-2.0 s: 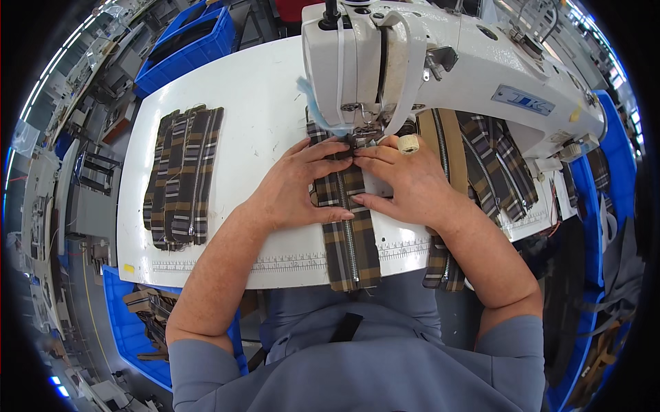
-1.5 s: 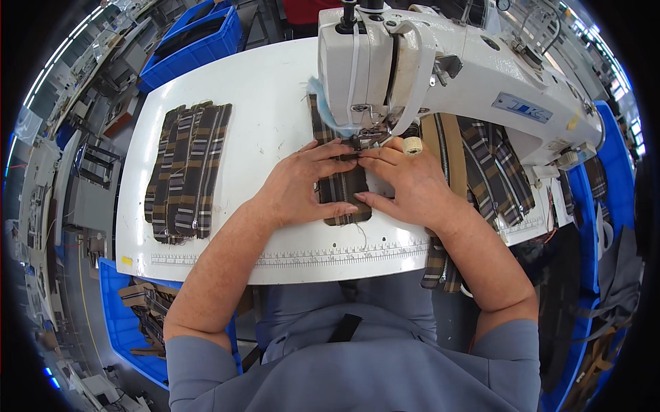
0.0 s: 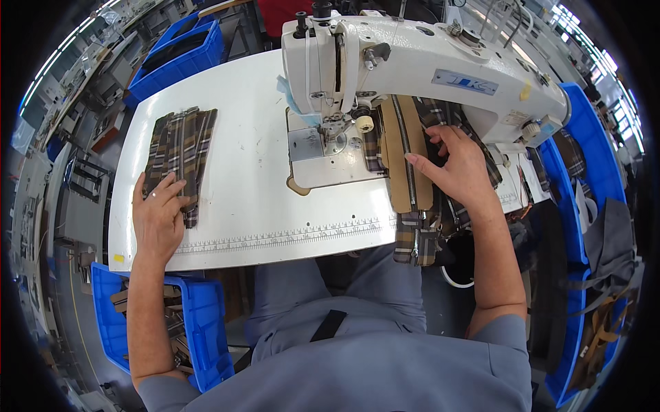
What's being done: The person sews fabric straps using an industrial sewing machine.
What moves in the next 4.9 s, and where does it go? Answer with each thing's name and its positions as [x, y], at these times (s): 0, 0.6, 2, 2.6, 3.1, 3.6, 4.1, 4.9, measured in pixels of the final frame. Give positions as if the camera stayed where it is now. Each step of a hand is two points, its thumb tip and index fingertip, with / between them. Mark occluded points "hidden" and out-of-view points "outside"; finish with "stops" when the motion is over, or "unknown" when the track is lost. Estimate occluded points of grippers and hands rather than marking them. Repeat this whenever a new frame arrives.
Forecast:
plaid zipper strap with tan backing: [405, 154] [407, 150] [331, 231] [328, 220] [320, 192] [311, 159] [297, 112] [273, 149]
left hand: [180, 204]/[184, 195] [329, 195]/[327, 181] [329, 212]/[317, 161] [324, 196]/[317, 149] [325, 194]/[321, 152] [323, 194]/[321, 153] [319, 169]/[321, 146] [268, 192]/[263, 165]
right hand: [410, 160]/[429, 136] [410, 147]/[428, 138] [339, 200]/[335, 167] [337, 189]/[334, 157] [337, 185]/[335, 152] [336, 183]/[335, 151] [337, 183]/[335, 153] [340, 175]/[339, 159]

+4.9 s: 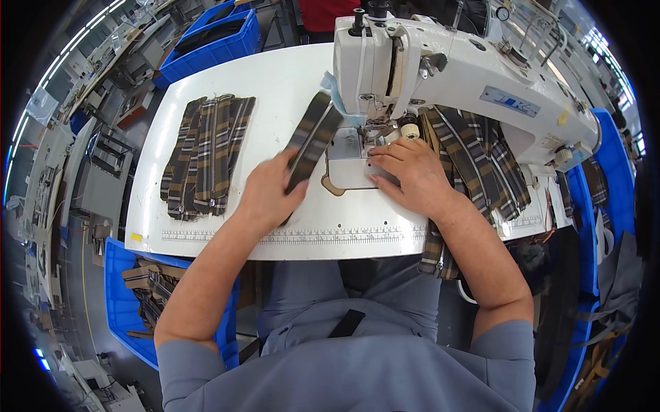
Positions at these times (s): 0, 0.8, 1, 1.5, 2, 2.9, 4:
plaid zipper strap with tan backing: [308, 144] [370, 224] [362, 219] [352, 213] [349, 172] [325, 96] [241, 134]
left hand: [299, 188]/[297, 160] [360, 217]/[360, 168] [351, 210]/[356, 164] [353, 202]/[356, 162] [355, 201]/[359, 162] [350, 158]/[355, 140] [266, 178]/[260, 144]
right hand: [374, 178]/[374, 162] [373, 187]/[371, 168] [371, 186]/[373, 164] [368, 190]/[370, 160] [370, 189]/[370, 155] [368, 187]/[370, 157] [389, 163]/[391, 146]

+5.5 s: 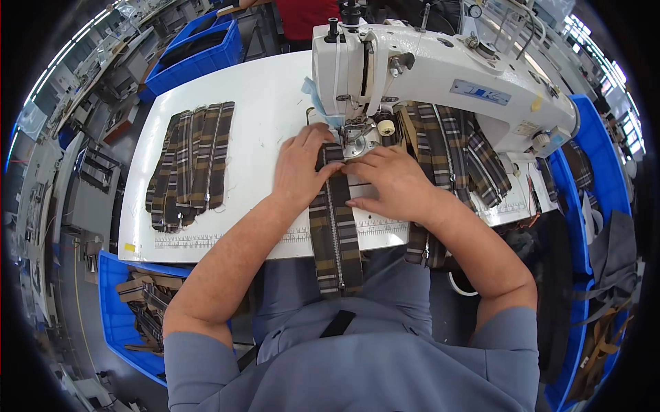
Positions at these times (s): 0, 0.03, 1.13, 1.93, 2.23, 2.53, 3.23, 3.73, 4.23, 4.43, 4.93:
plaid zipper strap: [334, 218] [335, 220] [341, 213] [331, 157] [323, 132] [316, 111] [286, 146] [335, 232] [340, 220] [339, 219] [335, 179]
left hand: [339, 173]/[336, 143] [336, 174]/[333, 147] [345, 181]/[336, 147] [343, 179]/[338, 152] [339, 172]/[337, 153] [335, 157]/[335, 144] [284, 189]/[274, 170] [311, 238]/[329, 218] [336, 211]/[338, 153] [337, 207]/[338, 150] [338, 203]/[340, 156]
right hand: [354, 203]/[353, 175] [354, 202]/[352, 172] [354, 195]/[353, 156] [352, 190]/[351, 152] [354, 190]/[353, 152] [355, 189]/[353, 153] [354, 183]/[353, 155] [356, 186]/[349, 166] [354, 188]/[353, 159] [352, 186]/[352, 156] [352, 188]/[352, 154]

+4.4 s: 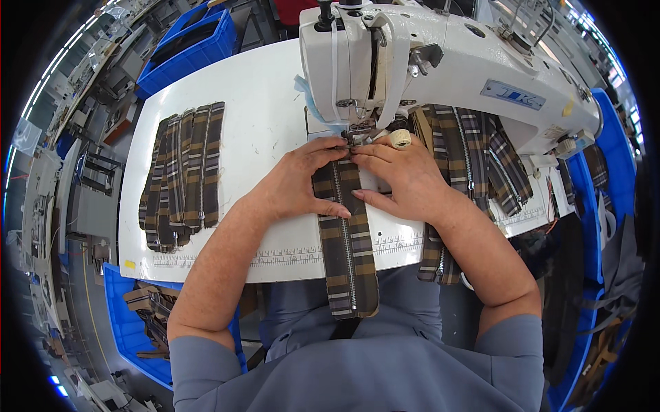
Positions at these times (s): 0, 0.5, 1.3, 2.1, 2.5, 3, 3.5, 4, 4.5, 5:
plaid zipper strap: [345, 235] [340, 190] [316, 116] [261, 100] [208, 166] stops
plaid zipper strap: [466, 161] [466, 161] [466, 161] [466, 161] [469, 158] [374, 259] [347, 243] [345, 232] [340, 191] [330, 150]
left hand: [343, 219]/[343, 153] [344, 213]/[345, 159] [339, 180]/[343, 156] [269, 161]/[274, 154] [260, 220]/[260, 208] [379, 183]/[357, 146] [341, 195]/[342, 162] [343, 183]/[341, 147] [348, 194]/[345, 155] [349, 193]/[344, 157]
right hand: [360, 195]/[360, 160] [360, 198]/[359, 158] [361, 195]/[361, 159] [450, 156]/[469, 131] [456, 143]/[475, 120] [374, 286]/[374, 274] [360, 213]/[357, 170] [358, 202]/[357, 158] [358, 199]/[358, 157] [360, 196]/[359, 156]

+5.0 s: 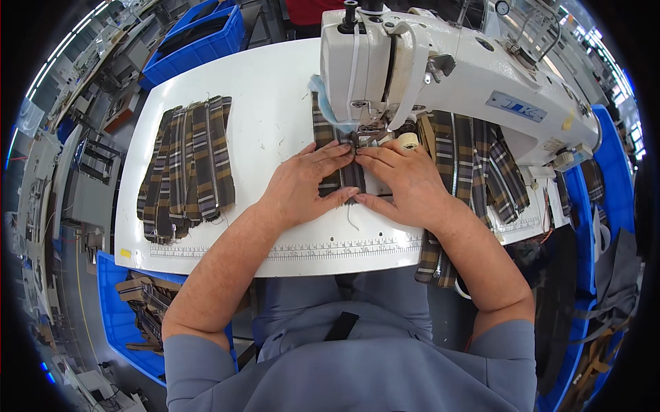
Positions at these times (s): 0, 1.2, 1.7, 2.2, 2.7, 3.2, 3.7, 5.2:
plaid zipper strap: [336, 149] [287, 179] [354, 242] [345, 234] [345, 204] [338, 165] [324, 114] [207, 161]
left hand: [350, 193]/[347, 158] [289, 232]/[277, 201] [341, 239]/[349, 218] [345, 221]/[351, 163] [343, 216]/[352, 168] [345, 217]/[353, 172] [339, 178]/[349, 161] [374, 223]/[378, 198]
right hand: [361, 197]/[363, 158] [367, 183]/[365, 163] [364, 201]/[355, 177] [363, 194]/[365, 164] [362, 195]/[363, 160] [361, 195]/[362, 160] [362, 194]/[363, 161] [458, 174]/[473, 148]

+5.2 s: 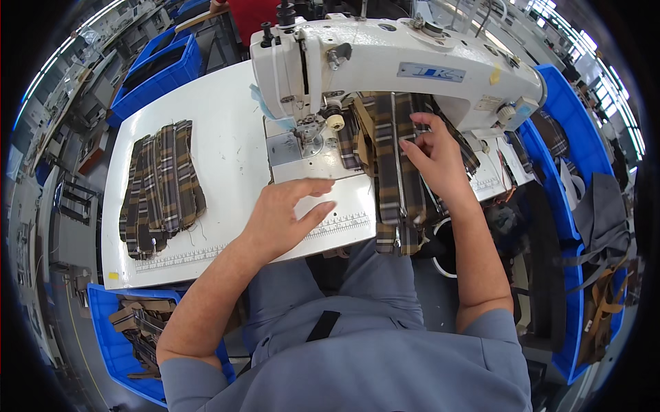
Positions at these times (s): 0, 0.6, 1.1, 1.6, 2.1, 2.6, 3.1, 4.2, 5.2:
plaid zipper strap: [398, 165] [318, 229] [307, 225] [304, 207] [293, 168] [277, 129] [259, 105] [314, 229] [300, 191]
left hand: [327, 205]/[328, 183] [304, 172]/[293, 140] [304, 180]/[297, 153] [306, 181]/[301, 151] [306, 185]/[300, 157] [298, 170]/[299, 155] [291, 149]/[291, 139] [314, 229]/[303, 167] [308, 217]/[299, 156]
right hand: [401, 150]/[413, 124] [321, 204]/[316, 179] [317, 194]/[315, 159] [318, 191]/[315, 155] [318, 190]/[313, 153] [317, 189]/[313, 154] [316, 184]/[313, 155] [318, 186]/[315, 162] [316, 187]/[312, 154]

